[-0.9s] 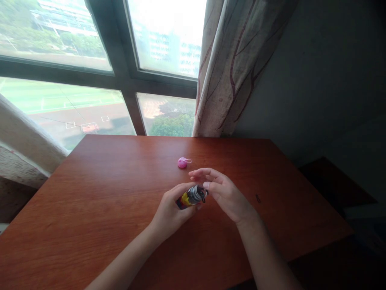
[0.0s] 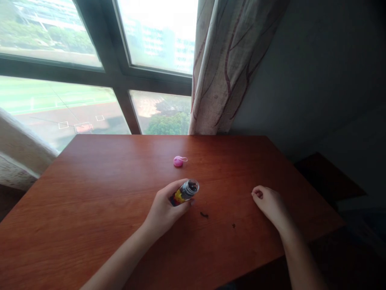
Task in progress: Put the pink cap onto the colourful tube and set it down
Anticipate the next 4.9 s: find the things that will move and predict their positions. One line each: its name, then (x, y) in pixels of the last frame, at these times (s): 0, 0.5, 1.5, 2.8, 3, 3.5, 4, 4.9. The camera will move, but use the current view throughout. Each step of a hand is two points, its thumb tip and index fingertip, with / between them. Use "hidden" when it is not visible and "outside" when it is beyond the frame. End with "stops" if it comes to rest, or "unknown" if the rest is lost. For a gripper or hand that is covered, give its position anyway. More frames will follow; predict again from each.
colourful tube: (183, 193) (181, 192) (182, 192) (185, 199) (186, 200) (188, 200) (188, 198) (178, 188)
tiny black elastic band: (233, 226) (227, 218) hidden hidden hidden hidden hidden hidden
left hand: (193, 200)/(192, 185) (192, 199)/(189, 183) (192, 198)/(191, 184) (191, 204)/(196, 190) (191, 204)/(198, 189) (192, 204)/(199, 189) (191, 203)/(197, 188) (187, 193)/(187, 176)
right hand: (254, 193)/(253, 195) (231, 217)/(229, 223) (210, 217)/(207, 221) (201, 197)/(201, 200) (202, 197)/(202, 188) (201, 194)/(198, 191) (205, 191)/(200, 190) (180, 171)/(176, 164)

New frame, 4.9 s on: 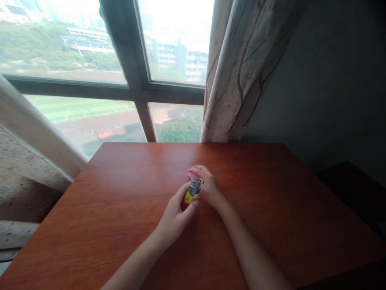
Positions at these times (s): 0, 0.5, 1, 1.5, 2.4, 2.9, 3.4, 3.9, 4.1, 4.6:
colourful tube: (191, 195) (192, 199) (195, 201) (193, 198) (185, 191) (180, 186) (191, 195) stops
pink cap with loop: (193, 174) (201, 177) (209, 182) (203, 180) (220, 182) (219, 181) (217, 179) (218, 184) stops
pink elastic band: hidden (190, 175) (190, 175) (190, 175) (190, 175) (198, 175) (207, 176) (203, 186) stops
left hand: (199, 200)/(199, 183) (201, 202)/(200, 187) (203, 208)/(204, 193) (201, 202)/(202, 190) (192, 196)/(193, 185) (189, 190)/(186, 178) (195, 202)/(197, 186) (191, 205)/(196, 187) stops
right hand: (192, 178)/(188, 170) (206, 177)/(200, 171) (200, 181)/(200, 183) (203, 179)/(198, 174) (217, 174)/(211, 179) (191, 178)/(190, 179) (205, 175)/(205, 179) (203, 187)/(201, 189) (205, 188)/(200, 190) (204, 187)/(203, 187)

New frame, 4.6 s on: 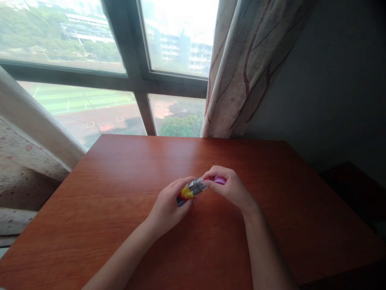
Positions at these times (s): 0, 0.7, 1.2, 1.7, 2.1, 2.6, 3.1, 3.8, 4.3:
pink cap with loop: (220, 180) (220, 179) (222, 177) (209, 181) (219, 175) (216, 189) (222, 182) (208, 187) (200, 176)
pink elastic band: (202, 180) (206, 180) (208, 181) (206, 179) (205, 177) (197, 187) (201, 186) hidden hidden
right hand: (203, 183)/(203, 183) (206, 180)/(208, 182) (209, 179)/(211, 181) (196, 183)/(197, 184) (206, 174)/(207, 178) (203, 191)/(195, 190) (219, 172)/(209, 171) (200, 181)/(204, 184) (203, 178)/(198, 170)

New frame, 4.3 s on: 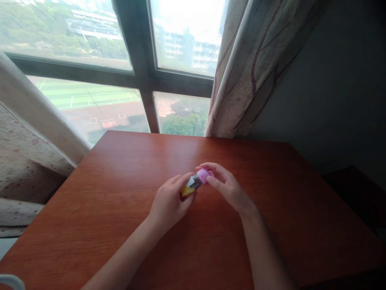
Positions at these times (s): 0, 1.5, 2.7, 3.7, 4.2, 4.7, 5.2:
colourful tube: (189, 188) (191, 190) (189, 191) (237, 184) (238, 185) (239, 185) (228, 185)
pink cap with loop: (203, 175) (205, 178) (194, 167) (230, 167) (231, 167) (232, 166) (220, 167)
left hand: (192, 192)/(197, 177) (198, 198)/(201, 182) (193, 182)/(197, 176) (202, 196)/(202, 192) stops
right hand: (207, 177)/(201, 169) (202, 179)/(202, 180) (204, 169)/(201, 165) (234, 191)/(241, 182) (231, 192)/(245, 180) (236, 191)/(247, 180) (226, 193)/(234, 182)

